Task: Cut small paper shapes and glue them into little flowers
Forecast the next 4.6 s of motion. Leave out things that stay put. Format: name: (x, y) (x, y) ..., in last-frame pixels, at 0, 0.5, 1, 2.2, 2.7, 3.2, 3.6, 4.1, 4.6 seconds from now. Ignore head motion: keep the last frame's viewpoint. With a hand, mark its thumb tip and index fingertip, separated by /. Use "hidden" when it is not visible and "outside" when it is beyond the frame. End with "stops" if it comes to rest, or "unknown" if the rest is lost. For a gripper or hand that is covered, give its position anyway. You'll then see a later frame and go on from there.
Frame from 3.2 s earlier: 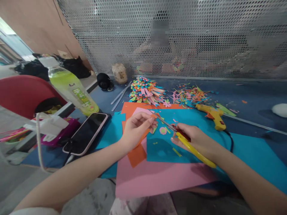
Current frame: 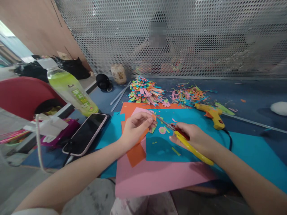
scissors with yellow and red handles: (179, 134) (180, 134) (180, 134) (183, 128) (177, 134) (178, 131) stops
small orange paper cutout: (154, 118) (154, 117) (153, 115) (160, 123) (165, 138) stops
left hand: (155, 118)/(153, 120) (154, 118)/(153, 120) (152, 115)/(152, 118) (160, 125)/(160, 126) (166, 139)/(165, 139) (166, 138)/(165, 141) (165, 130)/(165, 138) (169, 141)/(164, 138) (168, 141)/(164, 139)
right hand: (169, 137)/(177, 138) (169, 138)/(177, 138) (169, 137)/(180, 138) (171, 130)/(179, 131) (167, 137)/(171, 132) (166, 137)/(173, 133) (167, 137)/(176, 132) (169, 136)/(175, 133) (167, 137)/(172, 132)

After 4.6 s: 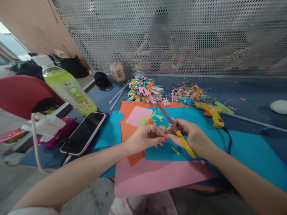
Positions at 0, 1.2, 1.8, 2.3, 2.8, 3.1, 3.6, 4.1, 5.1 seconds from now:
left hand: (167, 140)/(163, 138) (166, 136)/(163, 137) (166, 135)/(164, 137) (166, 135)/(164, 136) (167, 136)/(164, 137) (166, 135)/(164, 136) (166, 132)/(165, 137) (166, 136)/(165, 137) (166, 137)/(165, 137)

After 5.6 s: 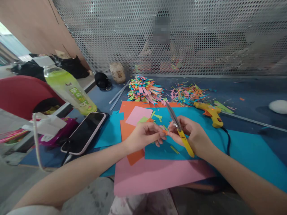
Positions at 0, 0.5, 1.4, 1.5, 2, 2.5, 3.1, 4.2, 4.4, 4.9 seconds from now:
small orange paper cutout: (166, 133) (157, 120) (155, 118) (155, 119) (155, 119) (155, 119) (154, 117) (153, 116) stops
left hand: (166, 134)/(164, 136) (156, 122)/(155, 125) (153, 118)/(152, 122) (153, 118)/(152, 122) (153, 118)/(152, 122) (154, 119)/(152, 123) (153, 118)/(153, 121) (152, 118)/(152, 120) stops

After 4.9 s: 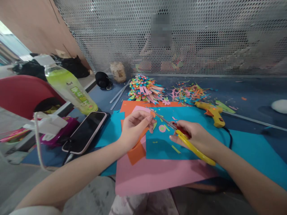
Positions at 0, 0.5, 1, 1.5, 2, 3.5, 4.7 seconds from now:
scissors with yellow and red handles: (181, 133) (181, 132) (187, 124) (183, 122) stops
small orange paper cutout: (153, 114) (153, 114) (155, 117) (158, 120) (166, 129) (163, 137) (163, 137)
left hand: (153, 117)/(152, 119) (153, 117)/(152, 120) (155, 118)/(153, 120) (159, 121)/(155, 123) (166, 132)/(163, 133) (151, 124)/(154, 113) (160, 131)/(163, 125)
right hand: (169, 136)/(180, 136) (169, 135)/(181, 136) (174, 122)/(184, 123) (180, 123)/(185, 117) (169, 131)/(167, 131) (170, 128)/(168, 127) (187, 112)/(187, 114)

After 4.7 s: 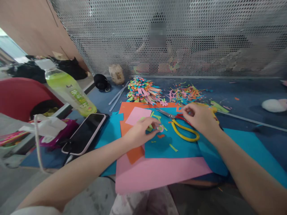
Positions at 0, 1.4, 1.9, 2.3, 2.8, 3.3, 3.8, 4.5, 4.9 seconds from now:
yellow hot glue gun: (213, 111) (213, 111) (207, 110) (207, 110) (207, 110) (207, 106) (208, 101) (203, 102) (194, 103)
left hand: (157, 130)/(160, 125) (154, 129)/(159, 117) (158, 131)/(161, 122) (159, 132)/(162, 123) (157, 128)/(159, 121) (152, 126)/(160, 122) (153, 124)/(160, 115) (155, 127)/(161, 116) (157, 126)/(167, 116)
right hand: (183, 112)/(183, 114) (202, 104)/(209, 103) (198, 106)/(216, 109) (199, 107)/(214, 110) (196, 111)/(207, 114) unknown

